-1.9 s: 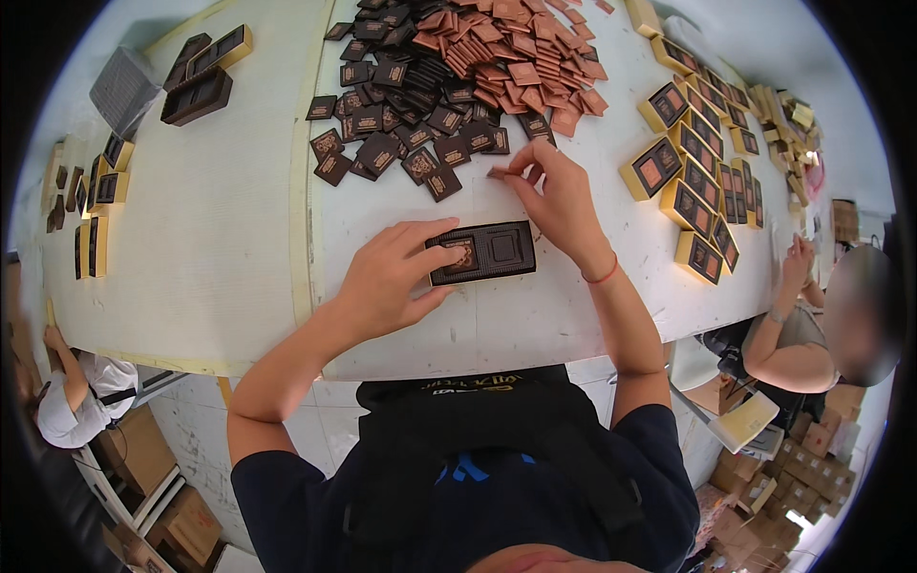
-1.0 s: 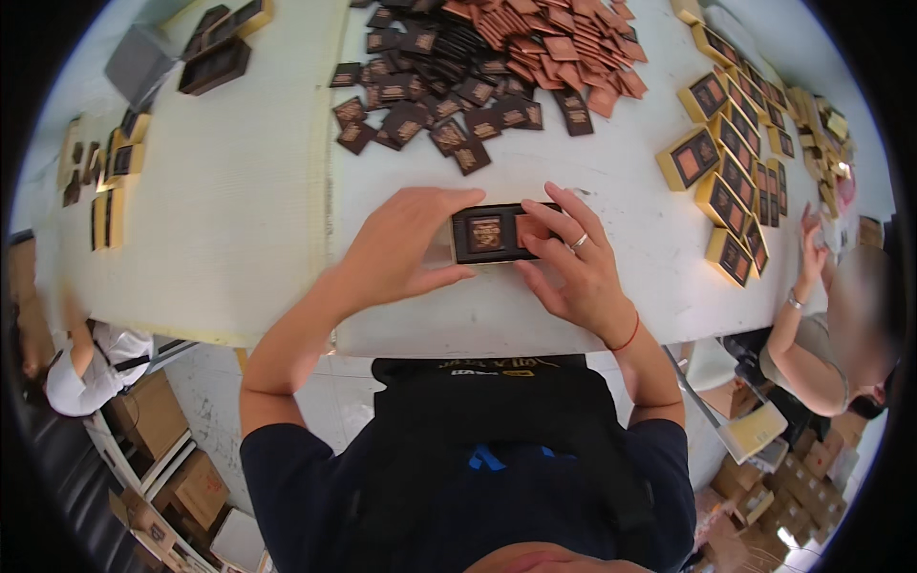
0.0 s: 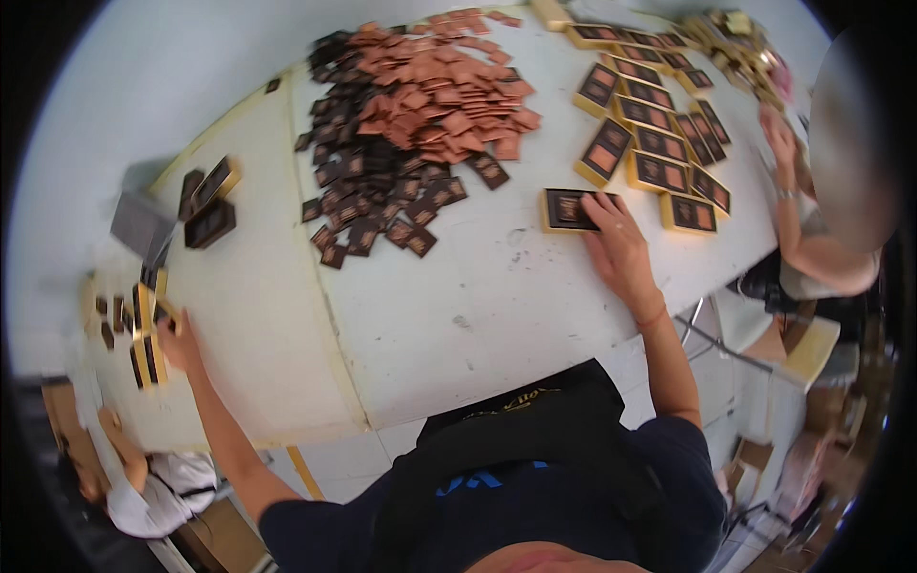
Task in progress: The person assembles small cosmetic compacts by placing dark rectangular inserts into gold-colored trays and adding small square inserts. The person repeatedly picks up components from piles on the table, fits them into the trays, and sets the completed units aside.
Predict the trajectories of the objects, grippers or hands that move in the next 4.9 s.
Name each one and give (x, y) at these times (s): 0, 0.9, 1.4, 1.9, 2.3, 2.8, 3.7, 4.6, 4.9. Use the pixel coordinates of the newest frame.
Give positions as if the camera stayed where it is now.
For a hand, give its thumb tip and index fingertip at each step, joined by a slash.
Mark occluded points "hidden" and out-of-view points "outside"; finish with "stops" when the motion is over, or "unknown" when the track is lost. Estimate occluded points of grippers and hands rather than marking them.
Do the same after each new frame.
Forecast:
gold box with dark tray: (168, 315) (461, 303) (452, 305) (464, 299) (465, 298) (461, 302) (461, 303) (540, 250) (570, 234)
dark brown printed square: (567, 209) (586, 191) stops
dark brown printed square: (494, 176) (497, 206) (452, 309) (451, 310) (452, 307) (451, 310) (452, 309) (535, 243) (542, 238)
dark brown printed square: hidden (474, 162) (474, 162) (474, 162) (486, 198) (519, 236) (442, 233) stops
copper square: hidden hidden hidden hidden hidden (478, 166) (486, 289) hidden hidden
left hand: (178, 317)/(168, 322) (448, 338)/(426, 271) (463, 338)/(435, 276) (455, 337)/(459, 317) (456, 338)/(459, 318) (453, 339)/(449, 329) (452, 341)/(450, 328) (176, 329)/(148, 340) (181, 356)/(163, 360)
right hand: (592, 233)/(586, 200) (509, 203)/(495, 184) (467, 314)/(454, 300) (485, 198)/(491, 174) (496, 189)/(484, 178) (523, 238)/(500, 230) (506, 282)/(492, 281) (571, 271)/(564, 248) (496, 265)/(481, 229)

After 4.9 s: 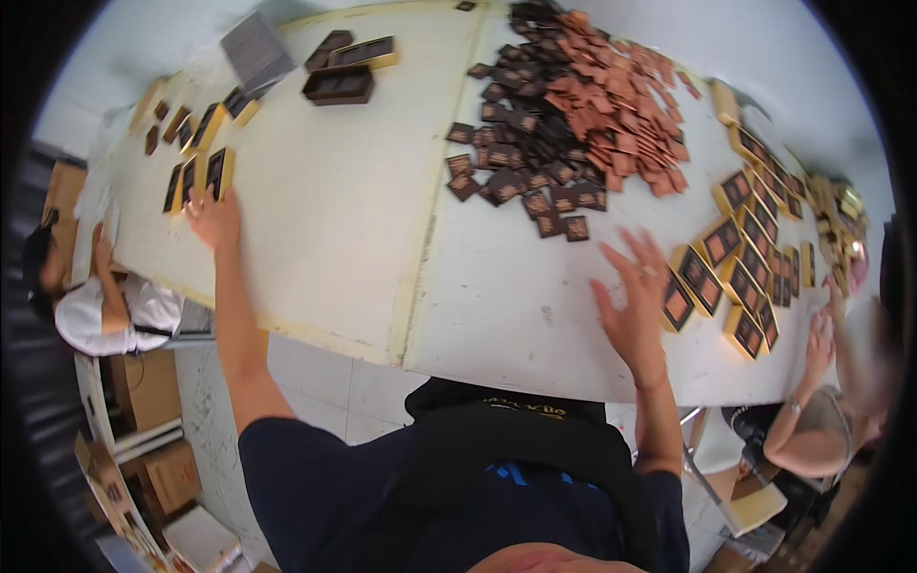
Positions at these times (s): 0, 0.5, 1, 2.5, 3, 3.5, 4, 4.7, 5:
gold box with dark tray: (219, 173) (498, 304) (558, 293) (565, 294) (565, 295) (582, 323) (671, 286) (695, 254) (695, 254)
gold box with dark tray: (192, 182) (192, 182) (192, 182) (192, 182) (192, 182) (192, 182) (192, 182) (245, 176) (503, 300)
gold box with dark tray: (173, 188) (173, 188) (173, 188) (173, 188) (173, 188) (173, 188) (173, 188) (228, 163) (461, 218)
dark brown printed square: (642, 284) (664, 284) stops
dark brown printed square: (576, 228) (588, 239) (545, 288) (545, 289) (545, 292) (563, 311) (666, 274) hidden hidden
copper square: hidden hidden hidden (599, 281) (581, 301) (589, 336) hidden hidden hidden
left hand: (227, 193)/(206, 188) (461, 328)/(476, 285) (525, 313)/(548, 254) (529, 312)/(553, 305) (524, 314)/(550, 309) (529, 335)/(550, 322) (256, 185)/(229, 165) (258, 172)/(240, 156) (241, 124)/(216, 106)
right hand: (601, 283)/(611, 247) (588, 247)/(598, 226) (557, 291)/(554, 277) (607, 284)/(601, 255) (594, 305)/(587, 290) (578, 358)/(595, 332) (668, 314)/(684, 296) (702, 282)/(724, 265) (701, 280)/(717, 262)

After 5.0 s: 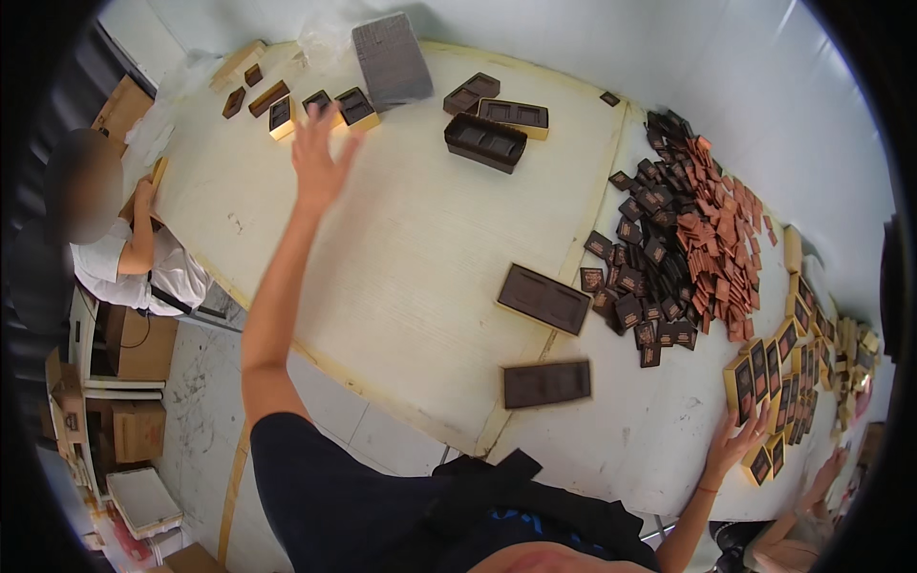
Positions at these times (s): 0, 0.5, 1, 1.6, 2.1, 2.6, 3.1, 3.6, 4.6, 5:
gold box with dark tray: (357, 109) (358, 129) (498, 342) (523, 381) stops
gold box with dark tray: (319, 109) (328, 118) (491, 274) (533, 309) stops
gold box with dark tray: (282, 117) (286, 110) (314, 268) (412, 358) (672, 478) (676, 479) (675, 471) (678, 472) (716, 464) (748, 462)
dark brown printed square: hidden hidden hidden (717, 384) (714, 440) (679, 488) (672, 481) (665, 474) (707, 460) (744, 455)
copper square: hidden hidden hidden hidden hidden hidden hidden (730, 412) (741, 449) (744, 463)
left hand: (361, 137)/(336, 104) (347, 117)/(331, 106) (483, 308)/(483, 241) (414, 368)/(359, 324) (620, 472)/(660, 435) (621, 466)/(661, 426) (608, 471)/(635, 464) (608, 469)/(631, 466) (596, 453)/(612, 426) (576, 439)/(580, 405)
right hand: (739, 411)/(756, 397) (735, 419)/(753, 405) (730, 408)/(750, 392) (663, 396)/(683, 367) (701, 414)/(694, 403) (636, 462)/(649, 449) (729, 353)/(739, 341) (724, 412)/(730, 386) (685, 470)/(704, 452) (644, 368)/(651, 354)

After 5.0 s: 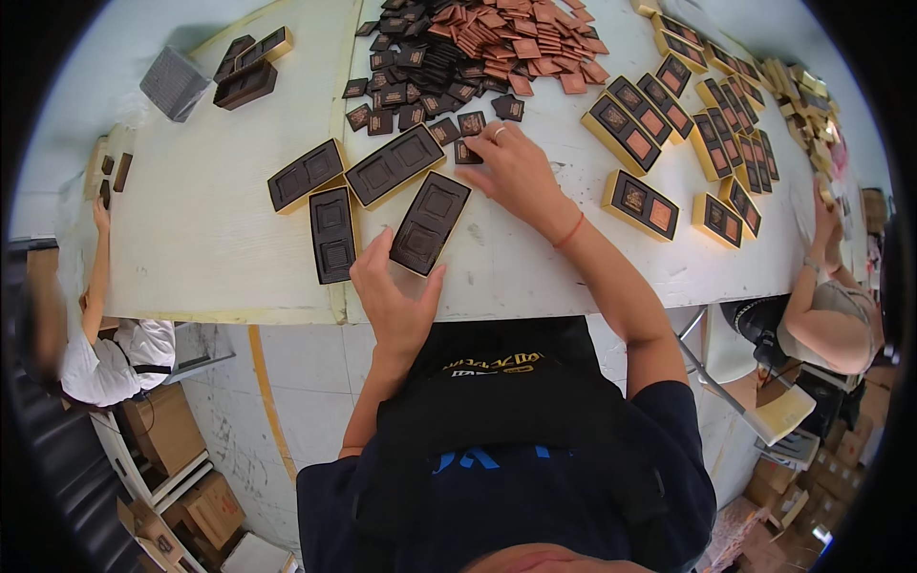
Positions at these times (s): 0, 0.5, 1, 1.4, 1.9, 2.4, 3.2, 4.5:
gold box with dark tray: (430, 222) (485, 231) (490, 233) (488, 232) (489, 233) (529, 235) (573, 171) (573, 171)
gold box with dark tray: (334, 235) (334, 235) (334, 235) (334, 235) (334, 235) (334, 235) (482, 264) (484, 234)
dark brown printed square: (468, 150) (472, 238) (473, 240) (473, 241) (477, 241) (518, 245) hidden (592, 157)
copper square: hidden hidden (514, 85) (524, 76) (514, 221) (551, 238) (586, 191) (586, 191)
dark brown printed square: hidden (507, 107) (507, 107) (507, 107) (507, 107) (507, 107) (528, 137) (466, 242)
left hand: (436, 268)/(388, 229) (470, 272)/(441, 220) (469, 275)/(472, 254) (469, 275)/(473, 254) (469, 273)/(472, 255) (402, 263)/(378, 238) (466, 298)/(464, 239) (467, 273)/(477, 260)
right hand: (476, 166)/(474, 148) (487, 235)/(480, 216) (534, 156)/(528, 128) (528, 77)/(531, 75) (534, 221)/(523, 208) (558, 263)/(554, 233) (532, 139)/(519, 120) (573, 82)/(566, 71)

